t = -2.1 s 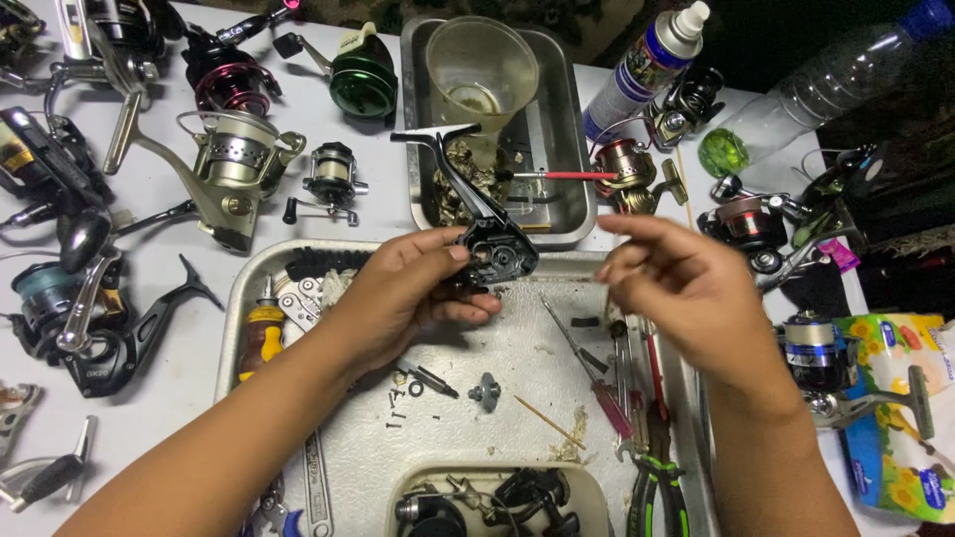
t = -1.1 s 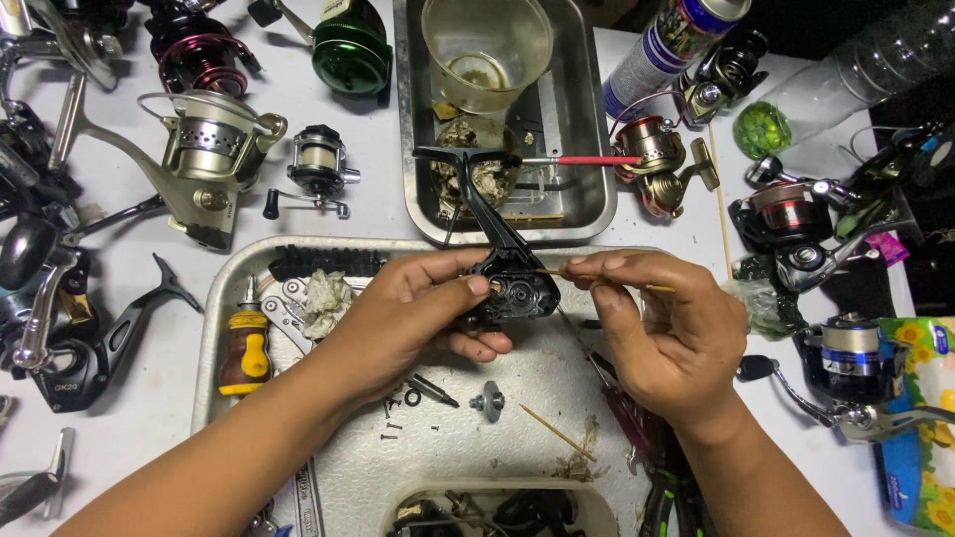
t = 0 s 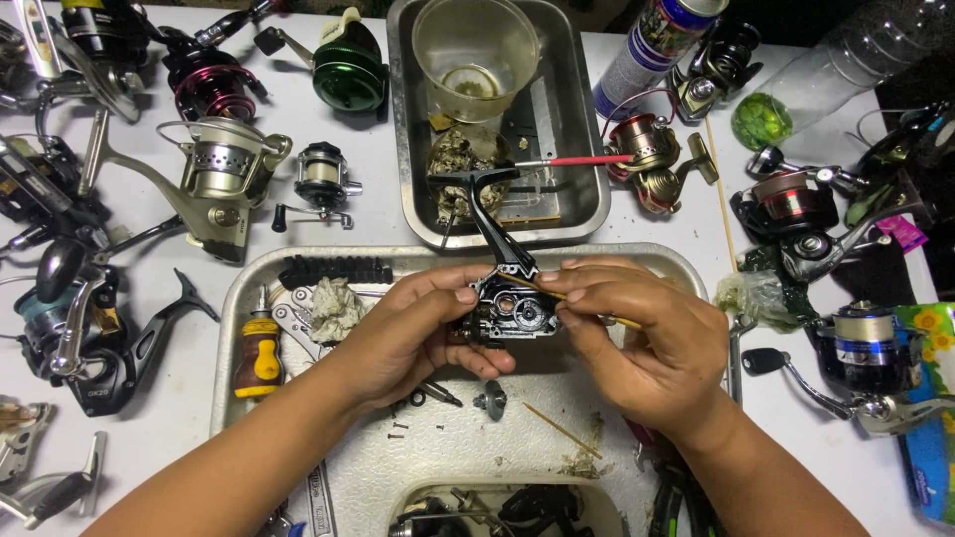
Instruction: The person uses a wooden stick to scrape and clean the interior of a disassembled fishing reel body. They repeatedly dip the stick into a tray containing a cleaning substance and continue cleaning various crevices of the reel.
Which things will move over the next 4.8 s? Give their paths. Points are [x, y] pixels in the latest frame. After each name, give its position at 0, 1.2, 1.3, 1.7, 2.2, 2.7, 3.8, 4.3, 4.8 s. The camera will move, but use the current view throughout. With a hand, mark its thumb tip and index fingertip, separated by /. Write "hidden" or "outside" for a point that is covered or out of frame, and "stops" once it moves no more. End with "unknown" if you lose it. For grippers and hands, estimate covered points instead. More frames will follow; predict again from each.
black fishing reel body: [515, 301] [516, 302] [517, 305] [519, 307] [521, 308] [520, 310] [527, 319] stops
thin wooden stick: [575, 300] [570, 298] [573, 298] [575, 300] [589, 296] [573, 304] [592, 286] [580, 288] [579, 287]
left hand: [475, 297]/[502, 271] [477, 298]/[505, 269] [478, 303]/[507, 270] [481, 305]/[514, 275] [479, 306]/[508, 273] [480, 307]/[509, 271] [488, 322]/[520, 285] stops
right hand: [562, 310]/[573, 307] [570, 301]/[578, 300] [574, 302]/[580, 300] [569, 304]/[579, 300] [590, 296]/[596, 294] [571, 312]/[582, 311] [600, 293]/[606, 285] [589, 290]/[594, 281] [585, 291]/[589, 282]

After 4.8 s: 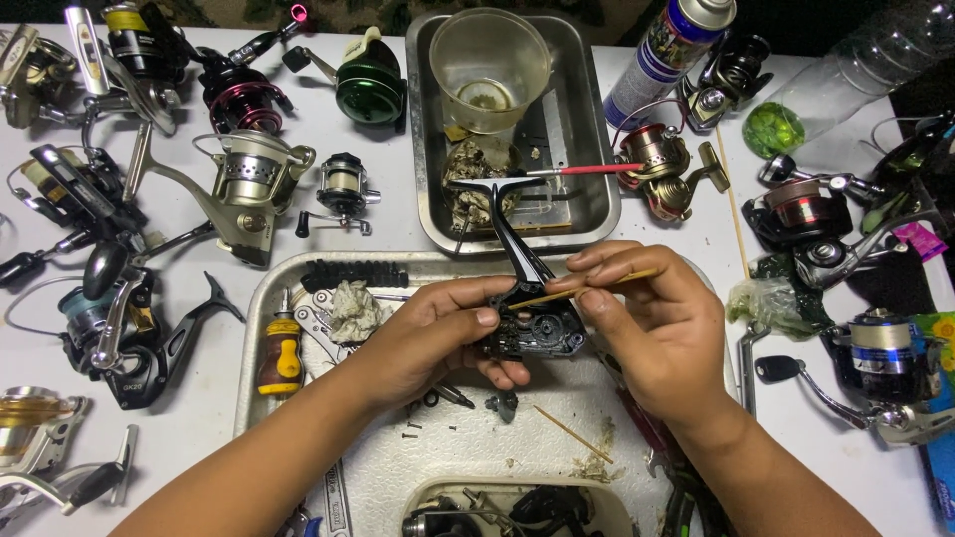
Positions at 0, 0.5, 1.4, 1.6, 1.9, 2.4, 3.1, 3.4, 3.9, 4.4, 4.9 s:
black fishing reel body: [537, 318] [512, 278] [443, 119] [461, 121] [464, 124] [460, 125] [469, 132] stops
thin wooden stick: [585, 289] [632, 250] [537, 214] [535, 213] [530, 199] [534, 201] hidden hidden hidden hidden hidden
small red-handled brush: [583, 170] [583, 170] [583, 170] [583, 170] [583, 170] [583, 170] [583, 170] [523, 193] [578, 187] stops
left hand: [500, 320]/[531, 286] [473, 298]/[492, 247] [411, 130]/[417, 105] [434, 136]/[434, 108] [438, 140]/[437, 109] [427, 138]/[430, 109] [441, 145]/[444, 119] stops
right hand: [591, 294]/[594, 285] [643, 262]/[649, 241] [523, 224]/[521, 217] [528, 216]/[520, 209] [535, 205]/[532, 203] [551, 201]/[548, 196] [531, 226]/[521, 213] [535, 228]/[528, 219] [534, 238]/[533, 227] [540, 244]/[533, 234] [536, 233]/[544, 238]

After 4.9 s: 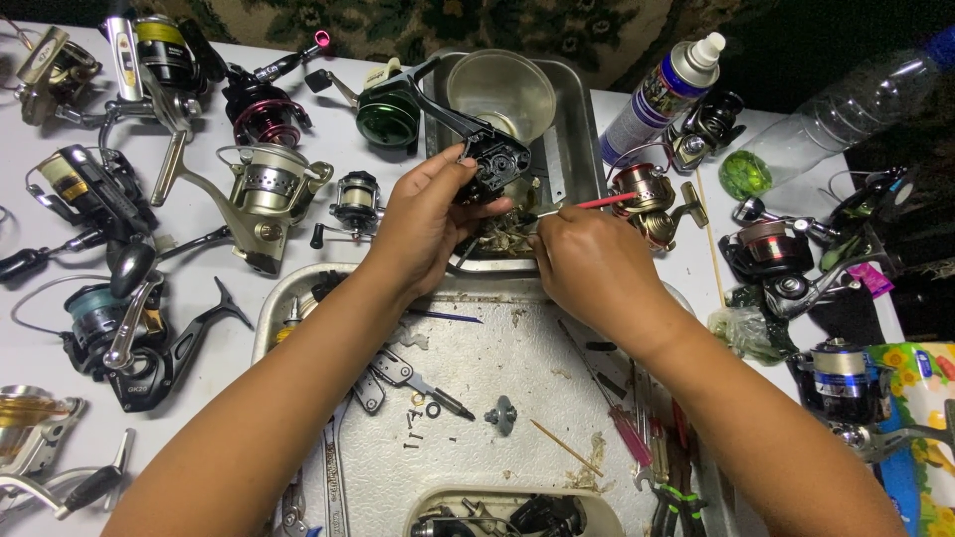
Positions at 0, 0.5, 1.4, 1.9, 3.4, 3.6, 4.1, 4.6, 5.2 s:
black fishing reel body: [492, 154] [493, 155] [492, 154] [488, 141] [556, 257] [556, 258] [557, 258] [562, 265] [566, 273]
thin wooden stick: hidden hidden hidden [647, 204] [638, 258] [635, 257] [640, 249] [644, 244] [648, 250]
left hand: [470, 165]/[465, 143] [473, 164]/[466, 142] [471, 168]/[467, 146] [462, 153]/[453, 129] [538, 253]/[552, 236] [540, 251]/[558, 242] [539, 252]/[554, 238] [538, 256]/[555, 240] [544, 264]/[557, 252]
right hand: [546, 244]/[553, 249] [545, 245]/[552, 241] [552, 233]/[577, 258] [642, 208]/[657, 206] [623, 256]/[640, 247] [619, 260]/[635, 243] [628, 252]/[639, 236] [638, 247]/[644, 225] [647, 250]/[650, 228]

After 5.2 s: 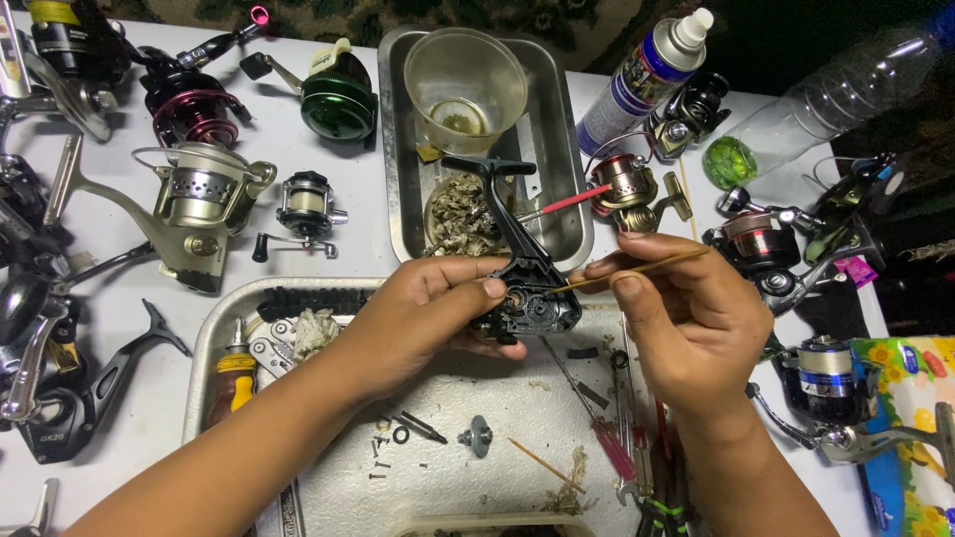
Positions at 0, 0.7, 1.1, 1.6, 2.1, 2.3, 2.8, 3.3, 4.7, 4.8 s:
thin wooden stick: [624, 273] [626, 273] [636, 270] [630, 266] [623, 268] [619, 271] [614, 282] [616, 293] [604, 285] [600, 290]
left hand: [504, 290]/[523, 268] [507, 300]/[537, 279] [500, 298]/[533, 284] [508, 299]/[537, 281] [506, 300]/[534, 275] [509, 298]/[537, 278] [500, 289]/[538, 279] [495, 286]/[535, 280] [494, 311]/[512, 260] [493, 311]/[512, 259]
right hand: [622, 274]/[626, 246] [620, 279]/[626, 255] [633, 273]/[638, 257] [623, 271]/[629, 258] [615, 274]/[625, 264] [615, 276]/[622, 265] [602, 288]/[612, 278] [598, 297]/[612, 288] [598, 291]/[608, 284] [591, 295]/[599, 284]

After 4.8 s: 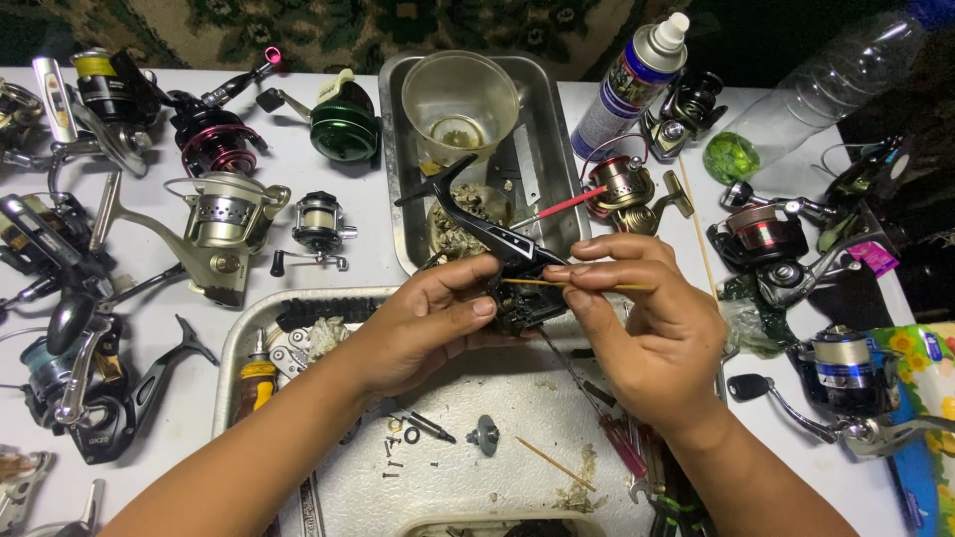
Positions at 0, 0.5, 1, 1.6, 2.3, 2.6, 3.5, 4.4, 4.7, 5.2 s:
black fishing reel body: [522, 280] [523, 283] [524, 282] [527, 283] [528, 283] [528, 283] [416, 174] [393, 169] stops
thin wooden stick: [579, 285] [584, 287] [589, 283] [591, 279] [590, 281] [586, 281] [662, 224] [466, 195] [472, 193] hidden
left hand: [487, 312]/[507, 263] [486, 315]/[501, 266] [489, 316]/[501, 265] [492, 316]/[502, 267] [493, 318]/[502, 269] [494, 316]/[502, 267] [393, 222]/[412, 173] [376, 202]/[377, 172] stops
right hand: [572, 291]/[577, 279] [581, 289]/[583, 282] [586, 287]/[591, 279] [591, 282]/[596, 274] [588, 283]/[592, 273] [581, 284]/[588, 274] [674, 222]/[685, 216] [479, 197]/[467, 187] [491, 193]/[482, 187] [503, 189]/[489, 186]

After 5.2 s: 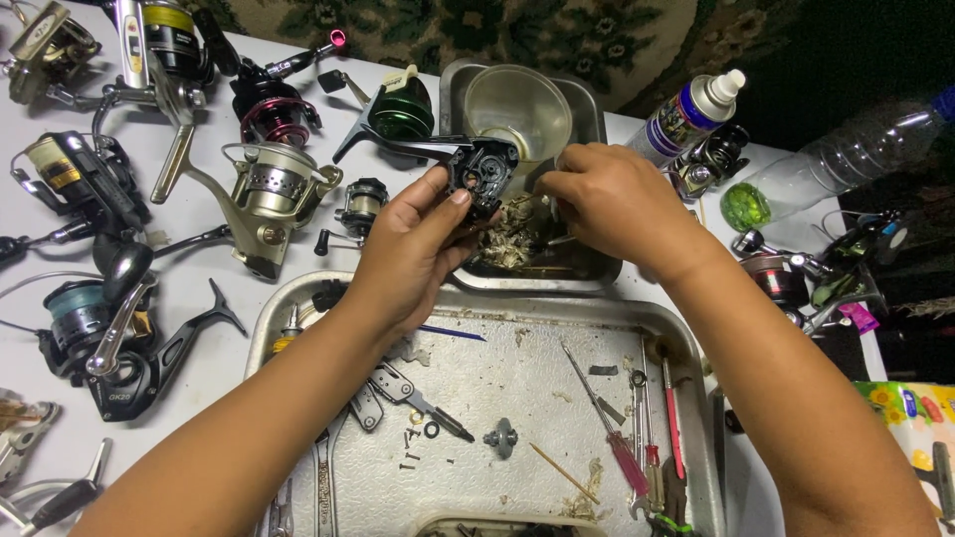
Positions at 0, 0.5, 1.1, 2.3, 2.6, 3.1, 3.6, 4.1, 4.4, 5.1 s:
right hand: [566, 200]/[555, 195] [561, 191]/[561, 191] [562, 186]/[564, 191] [569, 190]/[572, 188] [575, 191]/[576, 187] [589, 173]/[600, 177] [597, 180]/[612, 179] [586, 191]/[590, 184] [585, 201]/[567, 183] [551, 186]/[551, 181]

